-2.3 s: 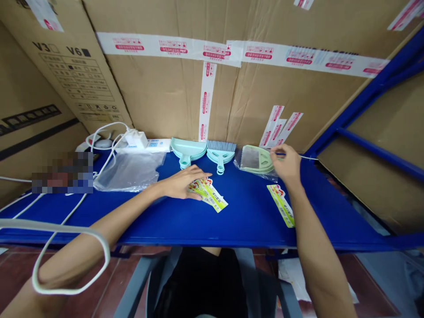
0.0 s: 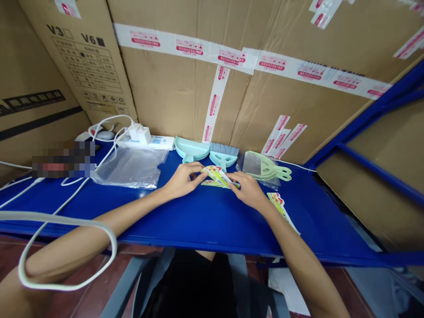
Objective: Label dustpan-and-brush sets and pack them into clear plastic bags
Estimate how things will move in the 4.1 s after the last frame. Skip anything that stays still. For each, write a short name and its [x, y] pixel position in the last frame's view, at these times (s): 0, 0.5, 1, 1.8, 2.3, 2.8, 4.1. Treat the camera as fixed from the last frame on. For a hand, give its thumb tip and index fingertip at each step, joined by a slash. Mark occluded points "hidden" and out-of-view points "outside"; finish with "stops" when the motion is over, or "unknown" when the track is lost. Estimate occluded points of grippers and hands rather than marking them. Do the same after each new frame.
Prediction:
stack of yellow-green label cards: [218, 177] [219, 185] [217, 185] [218, 183] [216, 181] [214, 187] [279, 212]
left hand: [208, 172]/[208, 178] [204, 181]/[211, 174] [210, 190]/[216, 167] [204, 178]/[210, 179] [208, 184]/[209, 183] [209, 187]/[213, 184] [205, 181]/[210, 175]
right hand: [229, 182]/[221, 175] [228, 182]/[220, 180] [231, 182]/[220, 177] [232, 181]/[223, 179] [221, 191]/[217, 180] [220, 190]/[217, 187] [278, 186]/[287, 186]

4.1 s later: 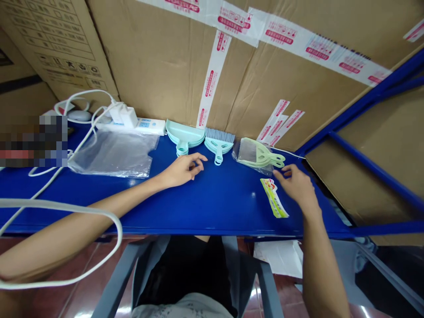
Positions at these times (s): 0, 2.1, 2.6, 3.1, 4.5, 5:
clear plastic bag: [255, 156] [286, 124] [354, 81] [220, 135] [128, 144] [127, 152]
green hand brush: [258, 154] [267, 146] [262, 155] stops
green dustpan: [259, 156] [267, 149] [267, 156] stops
left hand: [201, 168]/[207, 162] [202, 164]/[207, 163] [207, 167]/[209, 160] [192, 137]/[200, 131] unknown
right hand: [273, 172]/[281, 172] [300, 106]/[308, 110] [363, 75]/[346, 87] [236, 129]/[238, 114] [145, 152]/[146, 135] [136, 162]/[137, 146]

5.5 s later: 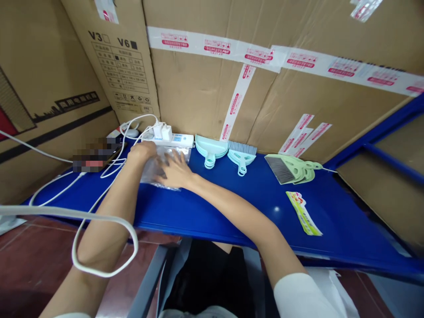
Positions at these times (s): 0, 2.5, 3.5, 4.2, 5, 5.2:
green hand brush: [288, 169] [287, 168] [306, 157] [255, 190] [271, 211] [269, 212]
green dustpan: [291, 170] [292, 171] [308, 161] [272, 198] [294, 219] [288, 219]
green dustpan: [301, 175] [293, 176] [303, 164] [261, 199] [224, 204] [225, 206]
left hand: [163, 156]/[153, 152] [207, 154]/[208, 154] [209, 156]/[209, 156] [235, 186]/[239, 169] [220, 189]/[205, 185] [217, 181]/[210, 181]
right hand: [156, 178]/[156, 159] [303, 156]/[310, 160] [335, 150]/[330, 147] [258, 156]/[242, 151] [261, 181]/[254, 179] [259, 182]/[251, 180]

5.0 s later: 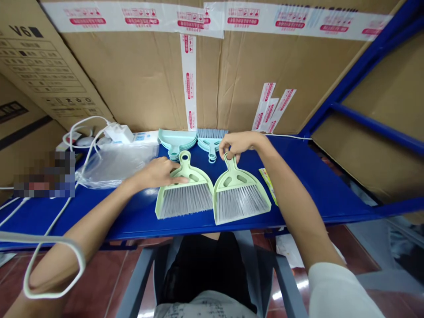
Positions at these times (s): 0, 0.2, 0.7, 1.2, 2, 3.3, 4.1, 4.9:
green hand brush: [237, 191] [239, 192] [241, 195] [240, 192] [199, 166] [203, 135] [212, 136] [215, 135]
green hand brush: [186, 190] [188, 192] [187, 192] [182, 192] [191, 172] hidden [212, 140] [215, 140]
left hand: [187, 179]/[172, 179] [184, 173]/[177, 174] [178, 179]/[189, 164] [173, 174]/[183, 169] [186, 155]/[191, 142] [171, 140]/[174, 144] [179, 158]/[182, 154] [178, 159]/[183, 151]
right hand: [228, 162]/[222, 162] [229, 164]/[222, 164] [243, 177]/[229, 165] [243, 170]/[233, 164] [205, 151]/[190, 131] [208, 139]/[202, 137] [208, 157]/[209, 153] [214, 160]/[210, 156]

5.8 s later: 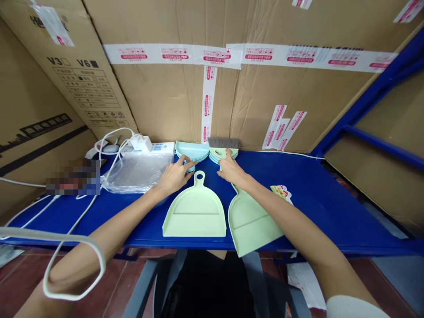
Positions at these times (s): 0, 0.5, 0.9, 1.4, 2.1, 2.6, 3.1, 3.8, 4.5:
green dustpan: [253, 223] [253, 223] [253, 223] [253, 223] [253, 223] [255, 219] [247, 224] [194, 214] [197, 212]
left hand: [191, 172]/[196, 164] [191, 171]/[196, 163] [190, 170]/[195, 162] [191, 170]/[194, 159] [197, 171]/[200, 166] [199, 176]/[203, 173] [201, 174]/[207, 174] [204, 191]/[209, 179] [206, 188]/[207, 182]

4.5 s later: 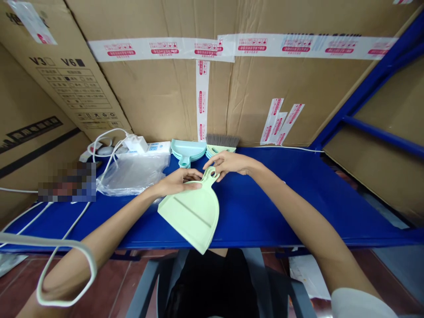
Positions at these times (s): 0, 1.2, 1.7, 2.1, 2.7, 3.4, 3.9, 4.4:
green hand brush: [222, 145] [222, 145] [222, 145] [222, 145] [222, 145] [222, 145] [222, 145] [213, 149]
green hand brush: [222, 148] [222, 148] [222, 148] [222, 148] [222, 148] [222, 148] [222, 148] [214, 152]
green dustpan: [191, 213] [194, 199] [191, 205] [191, 205] [196, 138] [190, 143] [179, 145] [186, 146]
green dustpan: [193, 215] [196, 200] [193, 207] [194, 207] [196, 144] [190, 146] [180, 149] [187, 149]
left hand: [203, 187]/[205, 181] [199, 177]/[200, 173] [197, 181]/[201, 175] [197, 183]/[200, 176] [171, 141]/[192, 150] [176, 148]/[170, 143] [172, 154]/[165, 140] [178, 157]/[178, 146]
right hand: [212, 174]/[203, 170] [199, 172]/[202, 155] [198, 168]/[196, 157] [202, 167]/[200, 164] [221, 140]/[229, 135] [189, 161]/[195, 159] [180, 163]/[185, 157] [209, 164]/[215, 149]

